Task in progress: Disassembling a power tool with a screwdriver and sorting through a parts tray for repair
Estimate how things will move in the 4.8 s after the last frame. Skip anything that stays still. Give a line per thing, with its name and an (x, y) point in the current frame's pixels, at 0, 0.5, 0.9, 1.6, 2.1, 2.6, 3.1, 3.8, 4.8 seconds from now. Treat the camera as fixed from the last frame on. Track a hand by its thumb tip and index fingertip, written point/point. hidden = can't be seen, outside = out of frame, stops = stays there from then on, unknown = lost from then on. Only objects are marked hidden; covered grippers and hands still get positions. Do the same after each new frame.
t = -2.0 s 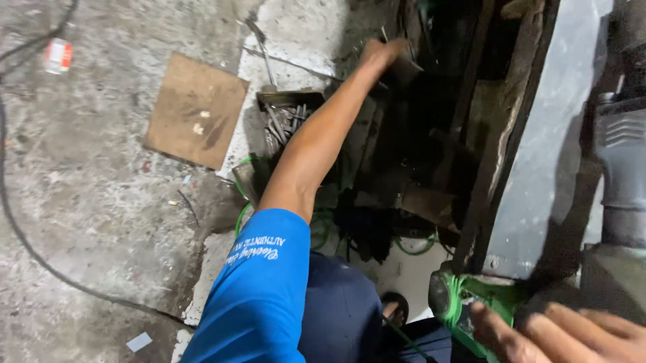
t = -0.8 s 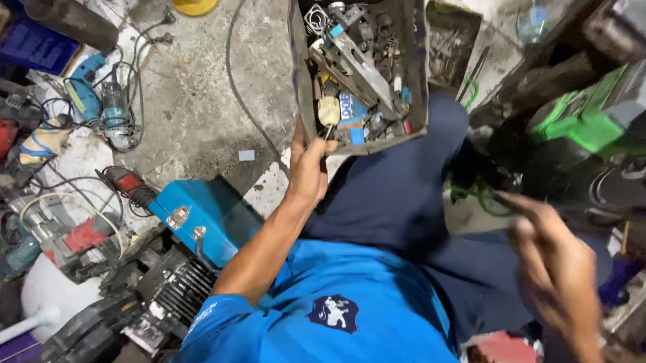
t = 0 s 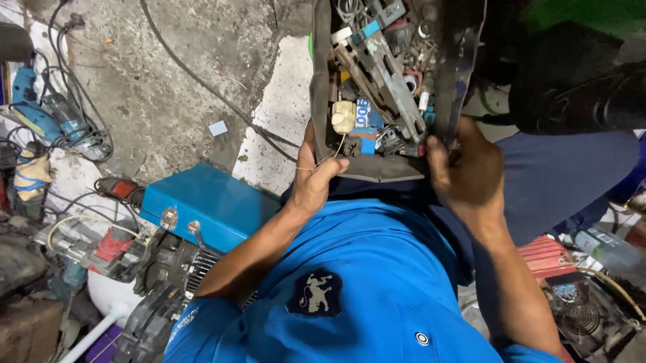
dark rectangular tray of small parts: (394, 81) (401, 73) (391, 72) (392, 67) (402, 73) stops
long slotted metal bracket: (386, 86) (385, 71) (383, 73) (369, 156) (359, 163) (354, 165) (350, 163) (353, 170) (348, 168)
left hand: (346, 166)/(328, 107) (344, 166)/(331, 105) (342, 170)/(330, 106) (353, 170)/(324, 103) (287, 140)/(289, 70) (396, 58)/(401, 50) (333, 106)/(345, 89) (359, 129)/(379, 131) (346, 106)/(371, 102)
right hand: (428, 135)/(443, 132) (372, 110)/(374, 77) (384, 94)/(422, 49) (379, 166)/(382, 144) (375, 169)/(380, 146) (376, 170)/(379, 143) (372, 170)/(380, 144) (361, 173)/(373, 155) (363, 174)/(373, 151)

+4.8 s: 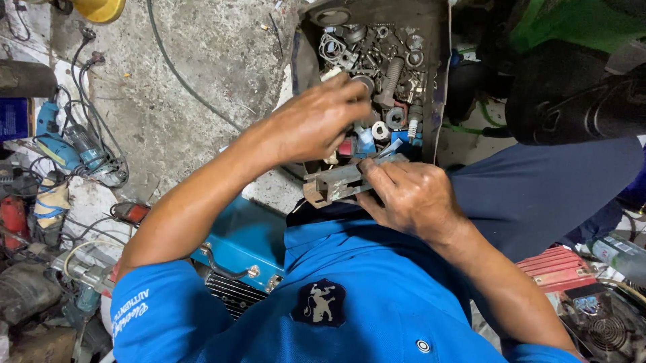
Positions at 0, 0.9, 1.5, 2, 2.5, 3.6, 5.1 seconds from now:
long slotted metal bracket: (345, 180) (349, 179) (348, 178) (348, 177) (349, 177) (349, 175) (436, 180)
left hand: (340, 120)/(365, 115) (364, 113)/(383, 102) (356, 27)/(355, 30) (335, 40)/(352, 40) (354, 115)/(359, 97) (357, 53)/(373, 37) (350, 59)/(359, 58)
right hand: (358, 185)/(366, 163) (368, 183)/(367, 157) (368, 183)/(366, 156) (370, 182)/(369, 154) (370, 184)/(368, 154) (371, 184)/(368, 154) (425, 194)/(427, 156)

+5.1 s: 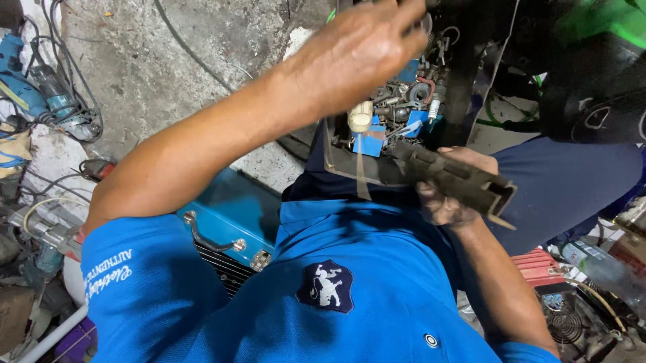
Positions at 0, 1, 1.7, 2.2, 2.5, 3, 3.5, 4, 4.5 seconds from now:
long slotted metal bracket: (452, 179) (502, 146) (505, 153) (500, 150) (512, 152) (514, 153) (510, 157) (519, 153) (514, 153)
left hand: (383, 40)/(395, 40) (380, 96)/(368, 103) (380, 108)/(383, 104) (400, 57)/(400, 63) (377, 65)/(396, 71) (384, 127)/(391, 111) (390, 93)/(387, 98) (392, 130)/(393, 130) (381, 106)/(370, 107)
right hand: (441, 193)/(444, 154) (470, 151)/(465, 152) (467, 157)/(478, 131) (464, 153)/(482, 129) (472, 158)/(491, 126) (474, 160)/(493, 127) (470, 161)/(477, 139) (483, 164)/(479, 138) (478, 163)/(480, 144)

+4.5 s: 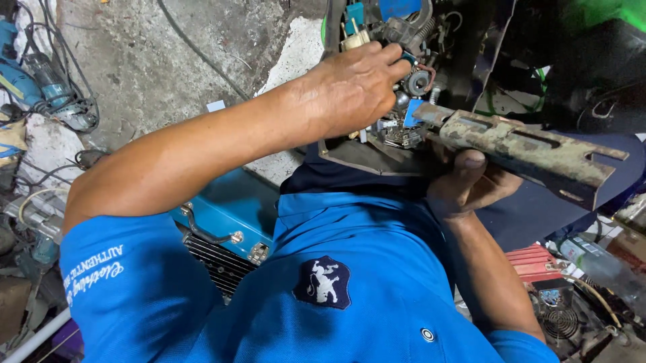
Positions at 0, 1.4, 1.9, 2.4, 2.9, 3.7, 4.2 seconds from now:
long slotted metal bracket: (520, 149) (519, 147) (527, 136) (521, 146) (527, 144) (536, 144) (533, 143)
left hand: (383, 98)/(372, 99) (394, 105)/(385, 104) (399, 93)/(394, 92) (400, 113)/(393, 114) (393, 119)/(395, 116) (373, 113)/(354, 125) (357, 109)/(351, 114)
right hand: (482, 159)/(485, 139) (483, 157)/(485, 128) (487, 152)/(515, 133) (484, 161)/(510, 136) (491, 149)/(508, 130) (496, 155)/(521, 140) (491, 155)/(529, 140)

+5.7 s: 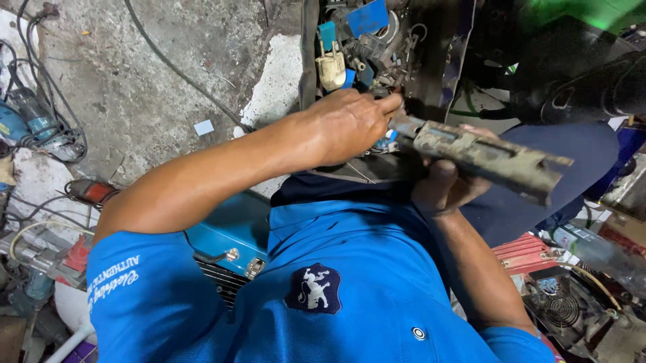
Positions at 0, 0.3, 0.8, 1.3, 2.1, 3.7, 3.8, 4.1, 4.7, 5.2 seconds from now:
dark rectangular tray of small parts: (384, 73) (384, 73) (384, 73) (384, 73) (384, 73) (384, 73) (384, 73) (384, 73) (380, 73) (367, 71)
long slotted metal bracket: (479, 156) (419, 190) (406, 197) (402, 195) (391, 191) (385, 187) (384, 186) (386, 181) (378, 125) (369, 92)
left hand: (372, 115)/(373, 124) (348, 135)/(351, 146) (349, 85)/(381, 91) (349, 98)/(336, 107) (339, 59)/(369, 48) outside outside outside (345, 108)/(315, 65) (317, 116)/(303, 73)
right hand: (441, 164)/(465, 131) (394, 194)/(418, 160) (380, 191)/(399, 173) (376, 190)/(398, 170) (388, 166)/(390, 166) (387, 159)/(389, 162) (387, 160)/(389, 160) (389, 163)/(391, 156) (364, 143)/(392, 136) (359, 132)/(382, 101)

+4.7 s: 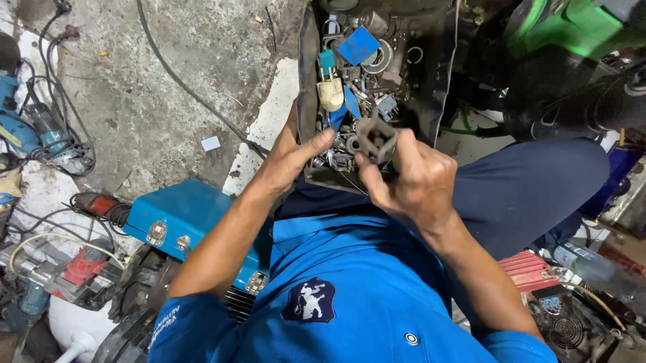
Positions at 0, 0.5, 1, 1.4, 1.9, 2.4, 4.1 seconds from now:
dark rectangular tray of small parts: (376, 91) (365, 90) (355, 93) (335, 70) outside outside hidden
long slotted metal bracket: (376, 136) (367, 106) (382, 121) (382, 121) (382, 121) (382, 121) hidden
left hand: (346, 120)/(317, 85) (319, 130)/(306, 92) (310, 132)/(301, 104) (281, 128)/(278, 107) (270, 27)/(260, 2) outside outside
right hand: (363, 152)/(388, 146) (359, 142)/(379, 114) (439, 159)/(446, 149) (463, 155)/(459, 143) (428, 143)/(422, 132) (391, 153)/(392, 142) (368, 217)/(360, 214)

